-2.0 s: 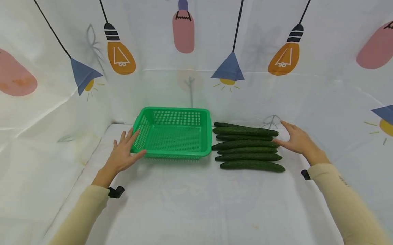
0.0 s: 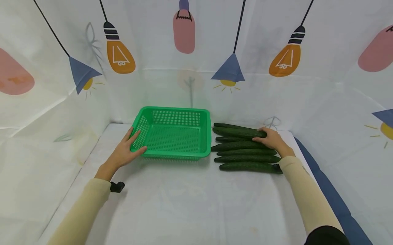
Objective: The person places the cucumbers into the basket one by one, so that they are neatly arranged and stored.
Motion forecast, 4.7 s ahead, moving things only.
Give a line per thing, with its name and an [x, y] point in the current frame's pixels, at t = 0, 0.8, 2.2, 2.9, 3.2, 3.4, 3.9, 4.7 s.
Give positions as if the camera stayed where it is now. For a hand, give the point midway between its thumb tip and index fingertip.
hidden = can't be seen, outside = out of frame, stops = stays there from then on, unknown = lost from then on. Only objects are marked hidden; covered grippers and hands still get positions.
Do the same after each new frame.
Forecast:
dark green cucumber: [244, 133] [244, 130] [187, 135] [179, 144] [178, 146] [178, 148] stops
right hand: [257, 135] [255, 131] [200, 135] [188, 144] [187, 146] [185, 148] [187, 146] [201, 140]

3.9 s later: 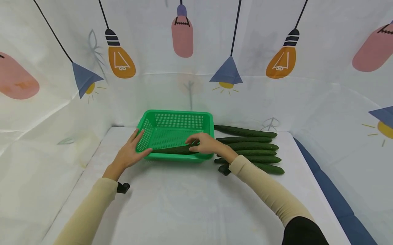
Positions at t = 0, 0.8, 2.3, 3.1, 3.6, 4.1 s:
dark green cucumber: [258, 167] [258, 167] [258, 167] [258, 167] [249, 166] [250, 167]
right hand: [187, 148] [200, 141] [271, 146] [271, 167] [267, 170] [264, 173]

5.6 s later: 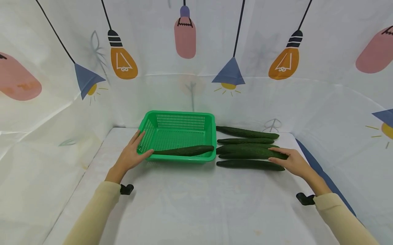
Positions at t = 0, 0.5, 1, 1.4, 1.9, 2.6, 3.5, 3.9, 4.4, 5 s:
dark green cucumber: [254, 152] [247, 142] [236, 136] [225, 136] [214, 135] [204, 136] [194, 139] [190, 141] [188, 141] [188, 144]
right hand: [272, 155] [264, 147] [252, 139] [241, 137] [228, 136] [216, 136] [203, 140] [199, 141] [194, 141] [193, 142]

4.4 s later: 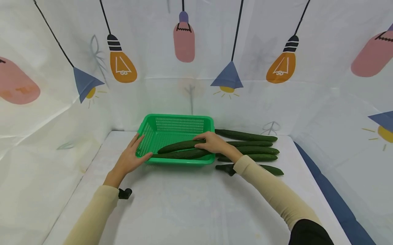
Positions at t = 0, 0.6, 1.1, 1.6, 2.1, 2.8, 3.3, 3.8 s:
right hand: [193, 144] [192, 145] [192, 144] [193, 145] [192, 144] [209, 135] [223, 149] [243, 160]

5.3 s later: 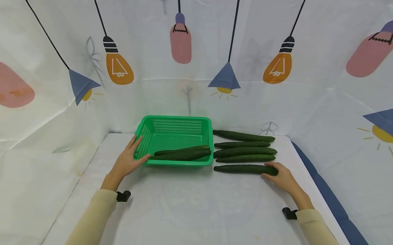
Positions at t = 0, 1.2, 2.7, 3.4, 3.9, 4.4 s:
dark green cucumber: [247, 169] [244, 167] [243, 144] [236, 138] [221, 141] [213, 141]
right hand: [266, 171] [262, 169] [264, 148] [259, 141] [244, 140] [234, 139]

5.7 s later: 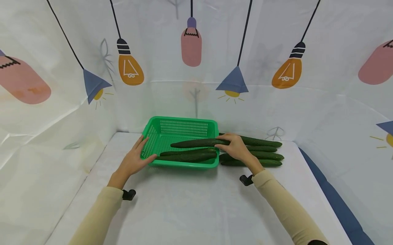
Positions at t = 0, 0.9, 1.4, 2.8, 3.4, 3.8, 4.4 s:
dark green cucumber: [203, 143] [196, 143] [194, 144] [193, 143] [192, 146] stops
right hand: [216, 143] [204, 142] [201, 144] [205, 143] [206, 144] [207, 144] [224, 146]

